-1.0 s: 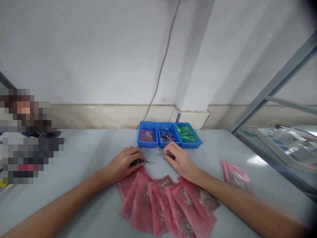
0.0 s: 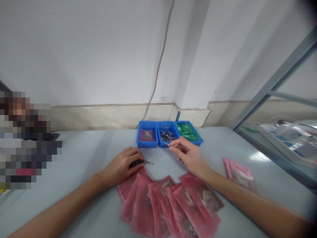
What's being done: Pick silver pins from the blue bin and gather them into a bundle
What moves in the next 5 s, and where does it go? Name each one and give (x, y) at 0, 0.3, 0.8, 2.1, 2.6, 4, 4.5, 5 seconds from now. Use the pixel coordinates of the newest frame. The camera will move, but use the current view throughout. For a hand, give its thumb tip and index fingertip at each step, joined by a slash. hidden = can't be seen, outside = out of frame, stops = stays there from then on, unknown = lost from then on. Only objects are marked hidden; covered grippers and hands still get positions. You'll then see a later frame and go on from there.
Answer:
small bunch of silver pins: (169, 145) (169, 146) (171, 144) hidden (157, 160) (163, 162) (165, 160) (165, 158)
right hand: (170, 147)/(170, 147) (169, 148)/(168, 149) (171, 143)/(175, 151) (169, 172)/(149, 173) (165, 166)/(155, 169) (162, 163)/(161, 167) (164, 161)/(163, 164) (164, 160)/(162, 162)

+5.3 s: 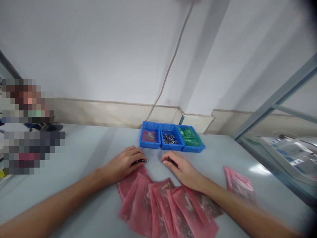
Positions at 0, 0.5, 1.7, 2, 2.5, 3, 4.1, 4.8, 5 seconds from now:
small bunch of silver pins: (166, 160) (168, 153) (168, 158) (168, 156) (169, 158) (175, 149) (154, 159) (164, 160) (164, 160)
right hand: (165, 161)/(162, 162) (169, 154)/(166, 151) (167, 158)/(167, 160) (169, 155)/(166, 158) (167, 160)/(169, 160) (176, 147)/(177, 156) (160, 174)/(152, 164) (165, 163)/(165, 164) (167, 161)/(166, 162)

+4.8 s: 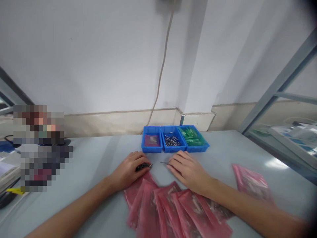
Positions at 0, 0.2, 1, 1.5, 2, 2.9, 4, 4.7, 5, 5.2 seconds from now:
small bunch of silver pins: (167, 163) (167, 164) (168, 161) (169, 162) (169, 163) (172, 157) (171, 162) stops
right hand: (168, 167)/(169, 168) (170, 164)/(170, 165) (173, 165)/(169, 166) (173, 164)/(168, 165) (172, 163)/(168, 165) (173, 158)/(169, 156) (170, 160)/(173, 166) (171, 161)/(172, 164) (170, 162)/(172, 165) (171, 161)/(172, 167)

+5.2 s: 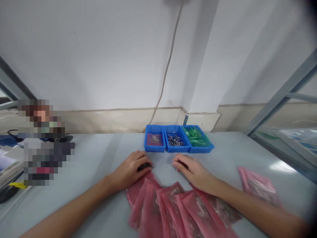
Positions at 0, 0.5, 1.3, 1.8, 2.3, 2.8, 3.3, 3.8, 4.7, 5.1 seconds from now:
small bunch of silver pins: (175, 164) (175, 163) (176, 162) (176, 162) (178, 160) (177, 158) (184, 154) (185, 153) (177, 161) (176, 154)
right hand: (174, 162)/(175, 168) (173, 163)/(174, 166) (174, 162)/(174, 167) (173, 162)/(175, 167) (175, 160)/(177, 166) (176, 159)/(177, 162) (183, 153)/(183, 160) (184, 151)/(186, 159) (177, 159)/(180, 167) (178, 154)/(176, 157)

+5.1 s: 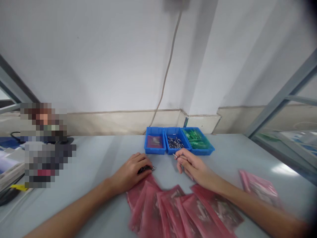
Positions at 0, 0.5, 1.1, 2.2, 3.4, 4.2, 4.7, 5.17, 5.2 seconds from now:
small bunch of silver pins: (176, 157) (177, 155) (175, 156) (180, 147) (161, 168) (163, 170) (166, 172) (169, 166) (169, 166)
right hand: (178, 157)/(176, 160) (178, 155)/(176, 156) (176, 156)/(176, 159) (185, 145)/(178, 148) (169, 180)/(158, 170) (169, 176)/(162, 176) (169, 173)/(168, 175) (172, 167)/(170, 168) (172, 167)/(170, 168)

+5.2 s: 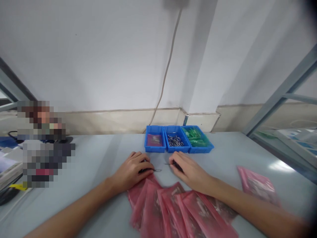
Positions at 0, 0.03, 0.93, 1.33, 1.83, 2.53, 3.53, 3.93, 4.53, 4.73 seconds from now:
small bunch of silver pins: (169, 164) (169, 164) (179, 152) (178, 156) (179, 152) (178, 158) (177, 157) stops
left hand: (152, 171)/(154, 170) (152, 170)/(153, 170) (152, 171)/(152, 170) (151, 172)/(158, 169) (153, 174)/(153, 171) (151, 168)/(152, 167) (149, 167)/(155, 164) stops
right hand: (172, 165)/(170, 166) (172, 165)/(170, 166) (177, 152)/(179, 155) (178, 154)/(179, 160) (178, 154)/(181, 156) (178, 158)/(180, 160) (179, 157)/(177, 160) stops

